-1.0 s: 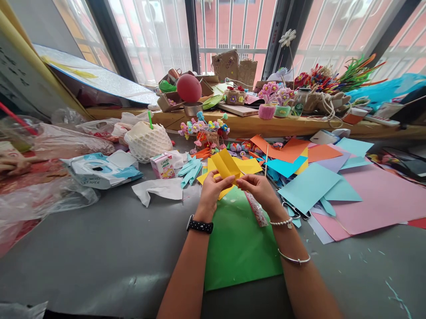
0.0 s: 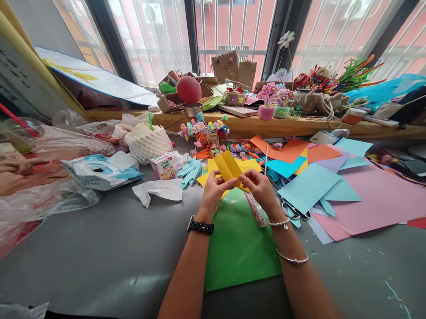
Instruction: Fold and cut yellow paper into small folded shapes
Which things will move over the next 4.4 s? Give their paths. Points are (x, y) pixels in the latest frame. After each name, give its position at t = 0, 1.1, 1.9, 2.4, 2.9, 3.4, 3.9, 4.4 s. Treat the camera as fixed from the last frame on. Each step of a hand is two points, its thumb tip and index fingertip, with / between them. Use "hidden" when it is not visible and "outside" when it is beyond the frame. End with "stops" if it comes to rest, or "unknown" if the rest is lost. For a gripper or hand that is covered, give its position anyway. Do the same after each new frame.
small folded yellow paper: (228, 167) (219, 168) (220, 171) (227, 186) (237, 194) (236, 196) (236, 191) (239, 191)
left hand: (238, 180)/(226, 173) (232, 176)/(228, 169) (232, 176)/(230, 170) (227, 174)/(222, 165) (239, 182)/(238, 183) (239, 182)/(238, 182) (233, 177)/(234, 179) (234, 177)/(236, 177)
right hand: (241, 176)/(242, 181) (235, 179)/(235, 183) (237, 179)/(235, 181) (241, 187)/(241, 190) (244, 177)/(243, 177) (244, 178)/(243, 179) (240, 179)/(239, 172) (244, 175)/(237, 171)

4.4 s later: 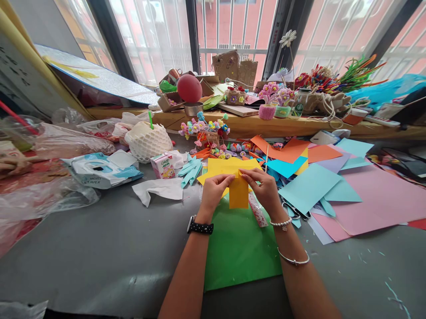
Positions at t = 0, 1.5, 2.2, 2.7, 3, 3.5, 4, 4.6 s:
right hand: (244, 175)/(238, 170) (242, 176)/(241, 175) (240, 177)/(241, 179) stops

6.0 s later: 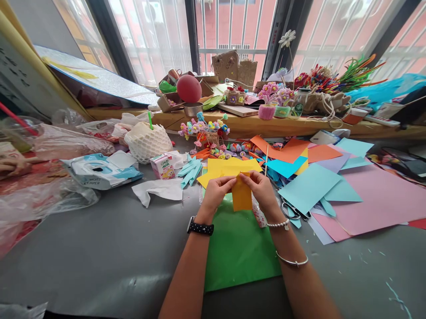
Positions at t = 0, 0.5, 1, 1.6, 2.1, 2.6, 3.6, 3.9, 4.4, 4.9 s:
small folded yellow paper: (242, 192) (244, 192) (244, 193) (243, 194) (244, 196) (242, 195) (234, 191) (235, 191) (234, 191) (232, 196)
left hand: (239, 181)/(239, 178) (239, 182)/(239, 181) (239, 183)/(238, 182) (239, 182)/(239, 181) (240, 183)/(241, 182) (240, 182)/(239, 183) (231, 175)/(231, 178) (230, 174)/(230, 177) (232, 176)/(232, 177) (236, 179)/(237, 182)

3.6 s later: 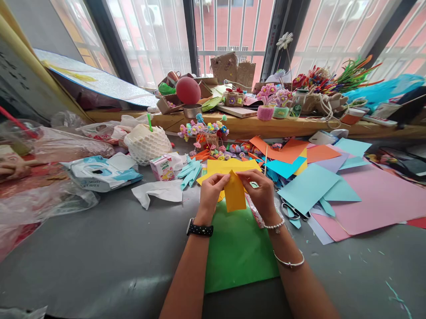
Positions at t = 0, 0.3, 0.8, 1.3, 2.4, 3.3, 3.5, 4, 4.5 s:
left hand: (231, 176)/(231, 179) (230, 175)/(230, 178) (232, 177)/(232, 178) (236, 180)/(237, 183) (237, 181)/(236, 187) (237, 181)/(236, 187) (235, 179)/(235, 185) (237, 180)/(235, 186) (241, 183)/(238, 187)
right hand: (242, 178)/(236, 175) (242, 179)/(234, 176) (245, 173)/(242, 175) (242, 182)/(240, 181) (239, 180)/(238, 184) (240, 179)/(240, 184) stops

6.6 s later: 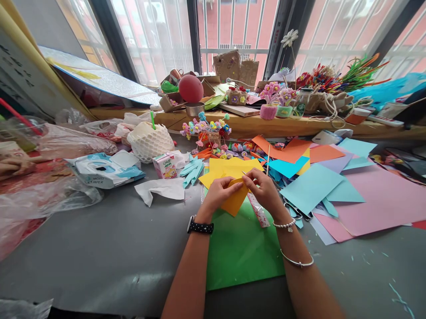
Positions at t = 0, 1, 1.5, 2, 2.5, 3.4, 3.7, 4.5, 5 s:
small folded yellow paper: (235, 197) (236, 196) (233, 197) (234, 196) (235, 195) (235, 194) (233, 194) (239, 175) (234, 170)
left hand: (243, 184)/(236, 192) (243, 182)/(239, 182) (237, 178)/(237, 181) (236, 177)/(236, 181) (236, 176)/(237, 177) (238, 179)/(238, 181) (239, 179)/(237, 180) (235, 177)/(227, 169) (227, 172)/(218, 167)
right hand: (244, 177)/(246, 185) (244, 178)/(243, 181) (239, 183)/(239, 186) (240, 183)/(240, 186) (240, 180)/(240, 185) (245, 178)/(243, 181) (244, 179)/(244, 182) (257, 168)/(257, 173) (253, 171)/(254, 176)

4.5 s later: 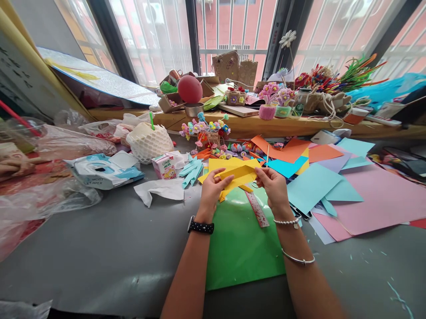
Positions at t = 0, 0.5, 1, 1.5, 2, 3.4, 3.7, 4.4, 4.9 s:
small folded yellow paper: (238, 175) (233, 170) (230, 162) (238, 164) stops
left hand: (234, 177)/(226, 169) (226, 172)/(217, 168) (234, 176)/(222, 167) (234, 175)/(221, 166) (240, 180)/(231, 172) stops
right hand: (256, 168)/(256, 173) (252, 171)/(253, 176) (242, 177)/(243, 181) (244, 175)/(244, 172) (243, 176)/(243, 176) (244, 174)/(244, 179) stops

